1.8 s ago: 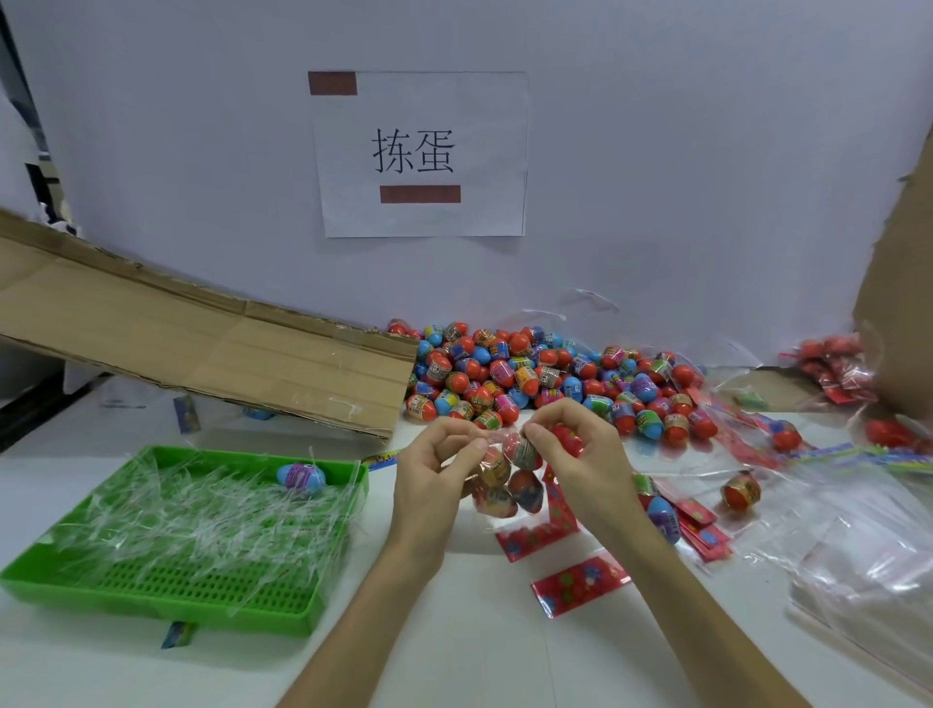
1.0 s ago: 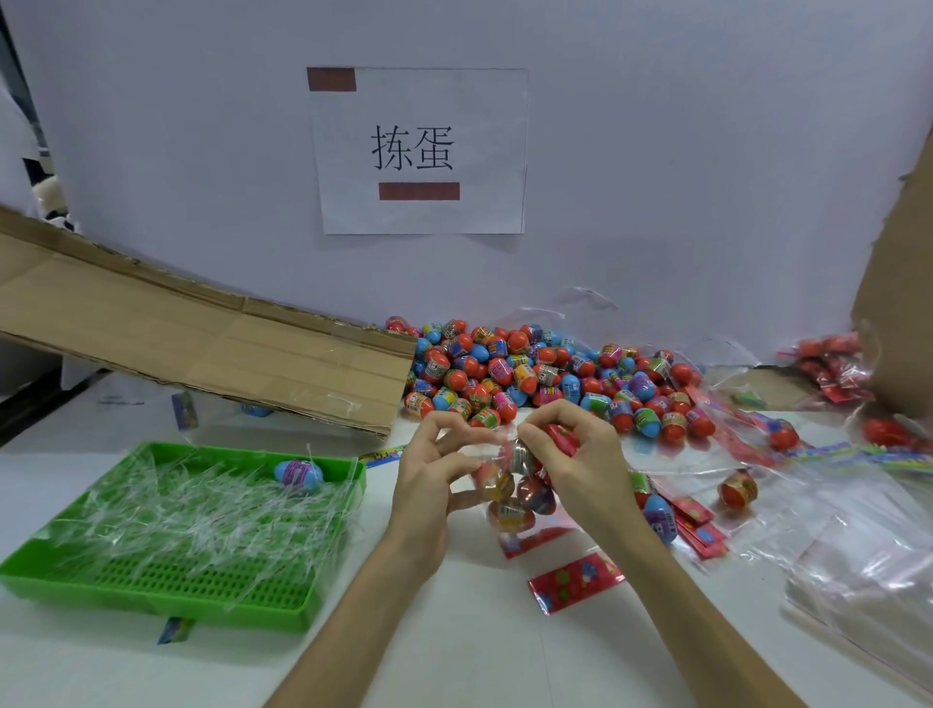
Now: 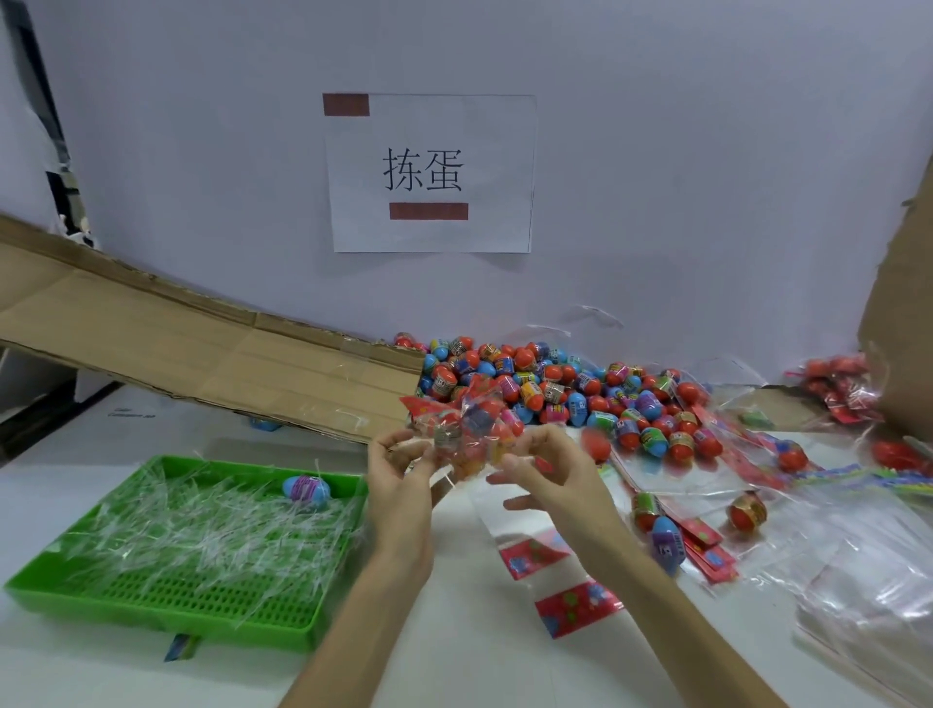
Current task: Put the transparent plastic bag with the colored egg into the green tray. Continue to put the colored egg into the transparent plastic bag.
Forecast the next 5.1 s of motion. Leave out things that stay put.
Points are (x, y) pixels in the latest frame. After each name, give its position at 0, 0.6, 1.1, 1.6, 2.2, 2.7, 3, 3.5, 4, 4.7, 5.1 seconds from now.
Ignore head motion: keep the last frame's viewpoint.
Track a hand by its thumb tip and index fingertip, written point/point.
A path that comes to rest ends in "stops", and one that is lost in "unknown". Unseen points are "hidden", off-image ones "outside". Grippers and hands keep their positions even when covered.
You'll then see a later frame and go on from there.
clear bag prefilled with colored eggs: (469, 432) (524, 456) (505, 485) (507, 513) (511, 516) (512, 526) (513, 528) (844, 255) hidden hidden hidden
clear bag with red flowered header: (564, 577) (564, 577) (564, 577) (564, 577) (564, 577) (564, 577) (564, 577) (564, 577) (564, 577) (538, 505) (525, 506)
left hand: (437, 453)/(421, 433) (493, 448)/(480, 425) (470, 446)/(483, 443) (489, 458)/(495, 464) (497, 461)/(504, 474) (522, 480)/(517, 486) (502, 468)/(510, 469) (461, 442)/(476, 441) (520, 493)/(526, 484) (505, 471)/(497, 446) (454, 426)/(493, 461)
right hand: (503, 456)/(514, 453) (550, 430)/(551, 431) (534, 441)/(534, 447) (518, 459)/(521, 459) (522, 469)/(506, 471) (514, 474)/(523, 484) (521, 485)/(525, 480) (755, 322)/(739, 327) (607, 422)/(592, 422) (540, 479)/(534, 483) (539, 498)/(522, 472)

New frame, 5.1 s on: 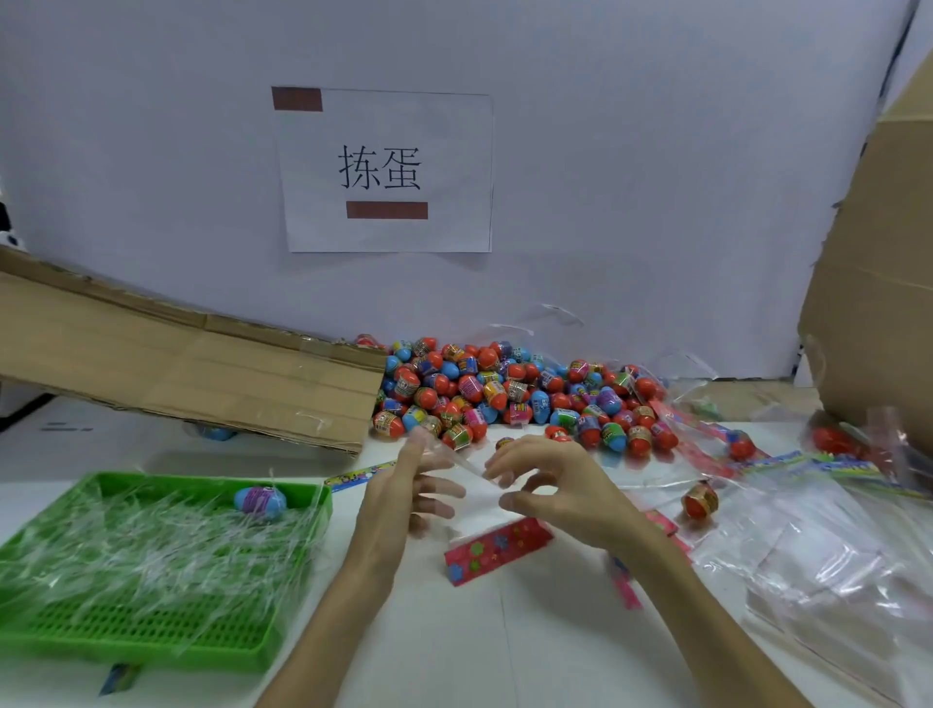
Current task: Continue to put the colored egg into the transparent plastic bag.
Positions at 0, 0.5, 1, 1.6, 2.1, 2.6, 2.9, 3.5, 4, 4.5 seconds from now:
clear bag with red flowered header: (478, 511) (478, 531) (462, 525) (434, 434) (416, 495) (429, 501) (428, 503) (422, 495) (414, 492) (415, 487)
red egg with pink-purple wrapper: (506, 447) (506, 447) (506, 447) (539, 422) (500, 474) (489, 492) (462, 506) (451, 504) stops
red egg with green wrapper: (458, 436) (458, 436) (458, 436) (458, 436) (458, 436) (458, 436) (458, 436) (456, 438) (496, 436) (490, 489)
left hand: (413, 430)/(455, 463) (444, 459)/(459, 466) (440, 455)/(448, 462) (430, 453)/(423, 439) (465, 493)/(460, 481) (481, 502)/(481, 471) (480, 509)/(483, 480) (462, 504)/(467, 489) (462, 504)/(462, 474) (462, 507)/(462, 466)
right hand: (501, 498)/(484, 473) (486, 485)/(499, 408) (523, 445)/(507, 426) (532, 424)/(548, 410) (487, 480)/(500, 462) (478, 495)/(493, 483) (489, 500)/(469, 493) (452, 419)/(460, 413) (488, 439)/(496, 424) (501, 486)/(497, 476)

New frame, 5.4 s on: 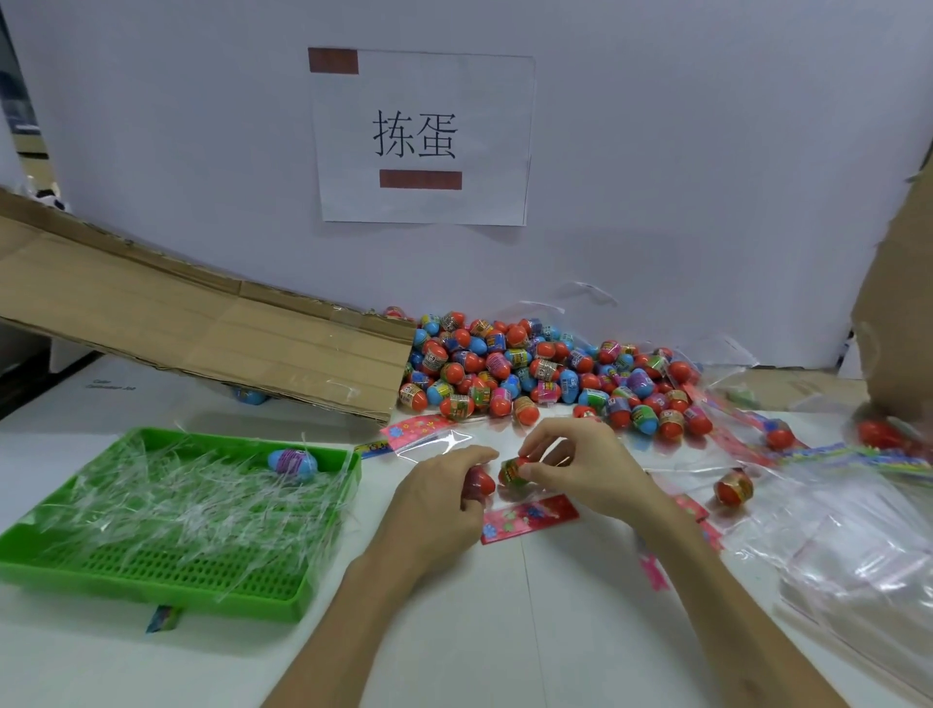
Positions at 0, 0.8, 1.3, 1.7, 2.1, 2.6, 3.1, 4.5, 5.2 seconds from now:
red egg with green wrapper: (516, 473) (509, 464) (491, 461) (496, 457) (493, 457) (488, 456) (485, 449) (482, 447) (473, 442)
red egg with orange-gold wrapper: (525, 412) (525, 412) (525, 412) (522, 411) (523, 409) (494, 483) hidden (465, 458) (479, 451)
red egg with pink wrapper: (500, 403) (500, 403) (500, 403) (500, 403) (500, 403) (500, 403) (500, 403) (509, 459) (460, 465)
left hand: (466, 494)/(494, 443) (466, 492)/(490, 446) (467, 492)/(481, 433) (466, 491)/(490, 428) (473, 485)/(481, 419) (473, 486)/(484, 443) (474, 481)/(480, 432) (470, 473)/(463, 416) (463, 474)/(467, 424)
right hand: (519, 469)/(521, 459) (506, 467)/(517, 460) (517, 465)/(497, 452) (530, 411)/(524, 391) (527, 419)/(527, 401) (492, 472)/(502, 465) (515, 459)/(477, 457) (512, 459)/(508, 447) (509, 471)/(467, 462)

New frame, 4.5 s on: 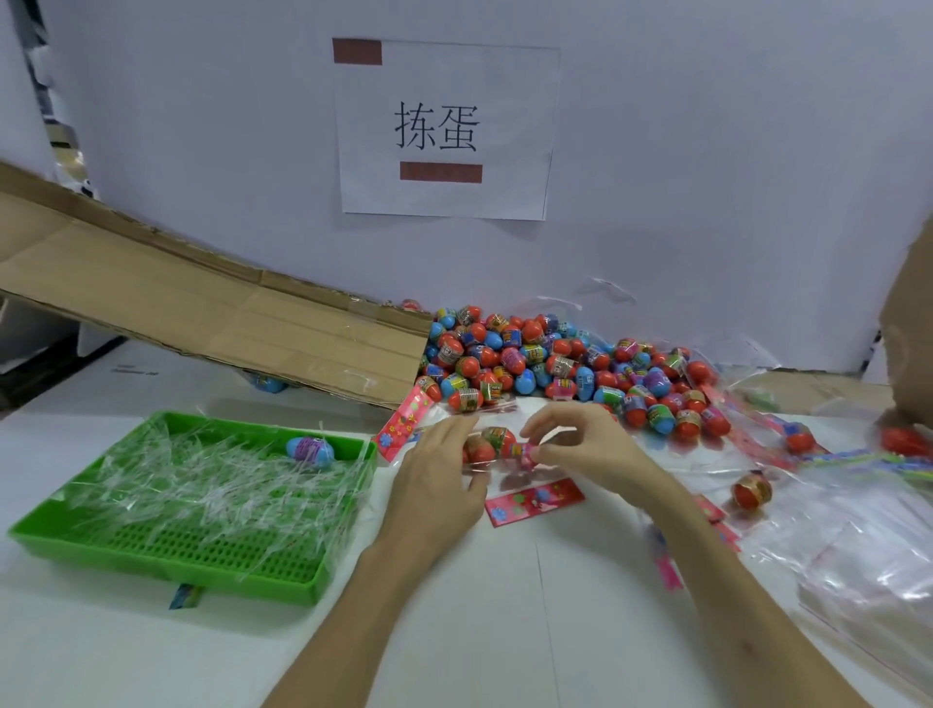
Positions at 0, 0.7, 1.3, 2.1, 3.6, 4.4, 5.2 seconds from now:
clear bag with red flowered header: (458, 441) (453, 436) (487, 431) (471, 417) (509, 480) (502, 463) (498, 463)
red egg with pink-purple wrapper: hidden hidden (470, 455) (460, 452) (492, 499) (481, 480) (473, 442)
red egg with green wrapper: (497, 441) (488, 436) (499, 407) (477, 401) (519, 454) (501, 440) (504, 438)
red egg with orange-gold wrapper: (480, 451) (494, 445) (508, 439) (502, 437) (534, 486) (521, 468) (520, 470)
red egg with pink wrapper: (523, 454) (474, 458) (474, 419) (448, 413) (485, 463) (472, 452) hidden
left hand: (484, 466)/(478, 409) (477, 467)/(481, 418) (467, 411)/(486, 398) (459, 399)/(462, 389) (499, 429)/(505, 427) (497, 419)/(492, 414) (525, 462)/(502, 419)
right hand: (526, 453)/(523, 442) (523, 465)/(482, 455) (525, 406)/(507, 378) (493, 418)/(495, 411) (505, 411)/(511, 392) (501, 417)/(507, 392) (497, 406)/(501, 390)

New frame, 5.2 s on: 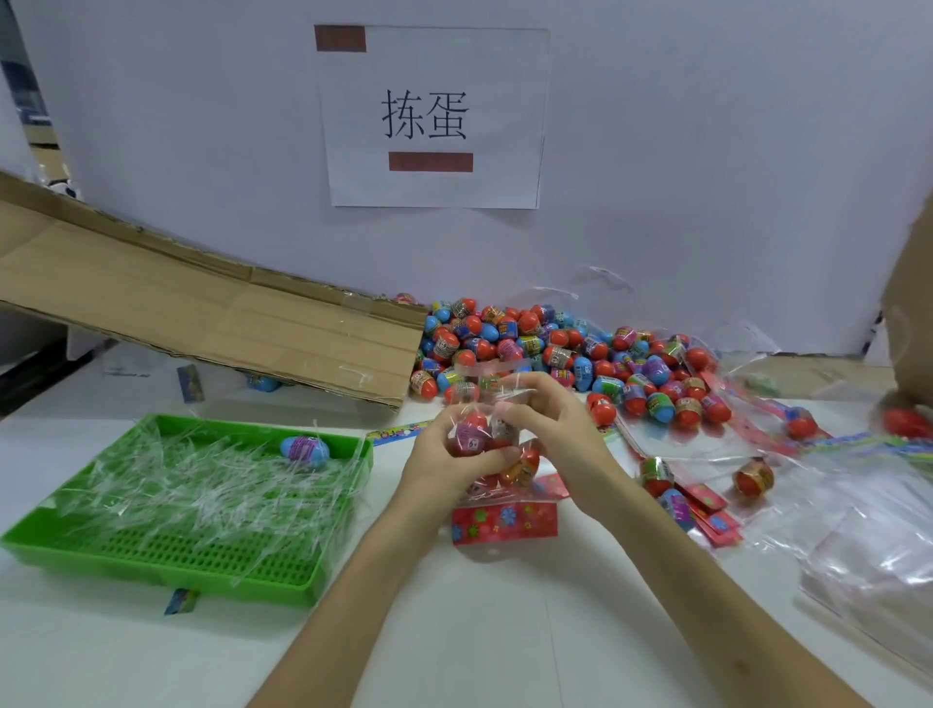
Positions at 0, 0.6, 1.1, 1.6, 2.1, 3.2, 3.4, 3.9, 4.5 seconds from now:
clear bag with red flowered header: (496, 457) (505, 460) (493, 446) (524, 423) (483, 402) (510, 444) (520, 440) (513, 453) (481, 449)
red egg with pink-purple wrapper: (469, 436) (482, 440) (478, 469) (488, 432) (498, 394) (534, 456) (546, 454) (536, 469) (504, 468)
red egg with green wrapper: (501, 432) (511, 438) (502, 426) (480, 405) (458, 384) (496, 421) (504, 422) (492, 428) (462, 436)
red egg with orange-gold wrapper: (518, 464) (531, 475) (518, 455) (496, 437) (474, 418) (495, 468) (500, 462) (493, 472) (462, 472)
red egg with pink wrapper: hidden hidden (473, 423) hidden hidden (527, 419) (537, 420) (529, 434) (497, 431)
left hand: (523, 456)/(498, 412) (530, 454)/(515, 421) (495, 420)/(500, 391) (522, 421)/(536, 413) (475, 411)/(463, 391) (520, 432)/(505, 406) (519, 458)/(515, 424) (523, 445)/(518, 424) (461, 400)/(475, 397)
right hand: (493, 400)/(497, 383) (497, 410)/(505, 384) (504, 393)/(509, 373) (534, 380)/(524, 349) (524, 372)/(521, 399) (513, 393)/(514, 396) (523, 392)/(525, 396) (513, 406)/(520, 406) (503, 397)/(499, 396)

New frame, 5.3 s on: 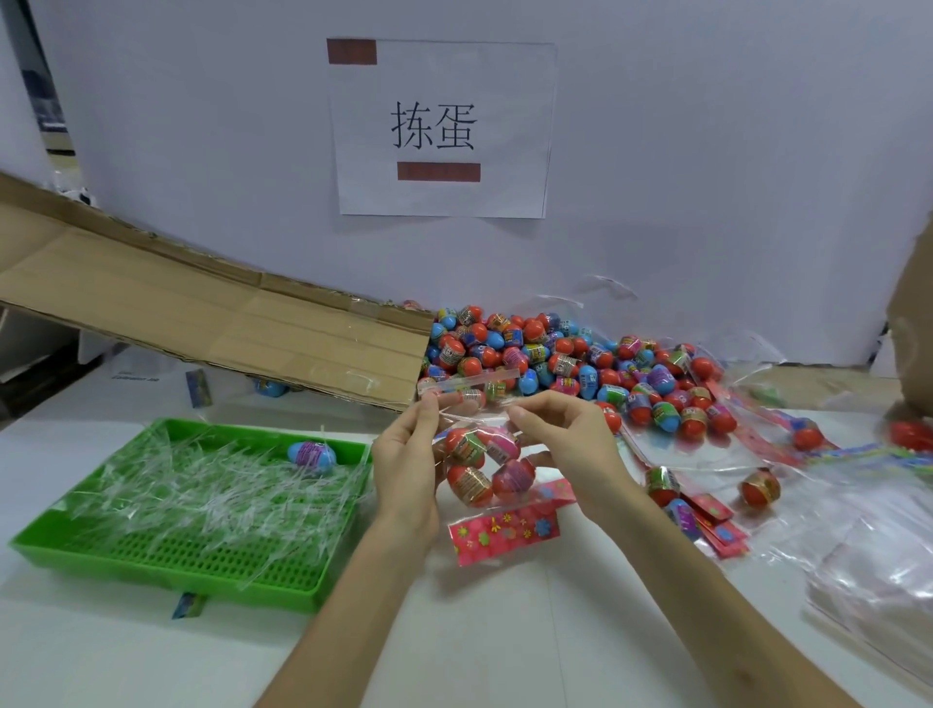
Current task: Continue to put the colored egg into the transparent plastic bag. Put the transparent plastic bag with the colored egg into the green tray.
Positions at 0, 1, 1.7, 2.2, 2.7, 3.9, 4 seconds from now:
clear bag with red flowered header: (487, 467) (482, 474) (500, 493) (502, 503) (504, 507) (489, 500) (490, 504)
red egg with pink-purple wrapper: (513, 479) (505, 491) (520, 516) (523, 524) (523, 530) (506, 522) (506, 522)
red egg with green wrapper: (465, 448) (456, 456) (491, 476) (503, 481) (502, 486) (473, 480) (474, 481)
red egg with orange-gold wrapper: (469, 485) (459, 492) (481, 512) (488, 523) (489, 528) (467, 519) (468, 519)
red egg with pink wrapper: (499, 445) (497, 454) (519, 480) (522, 486) (525, 493) (502, 486) (504, 489)
left hand: (432, 395)/(460, 397) (428, 393)/(456, 401) (481, 410)/(504, 404) (491, 421)/(511, 418) (492, 429)/(514, 436) (450, 424)/(471, 432) (450, 430)/(470, 435)
right hand: (510, 410)/(507, 412) (502, 411)/(499, 419) (493, 408)/(487, 396) (486, 416)/(482, 409) (503, 411)/(499, 413) (539, 352)/(531, 353) (466, 359)/(458, 361)

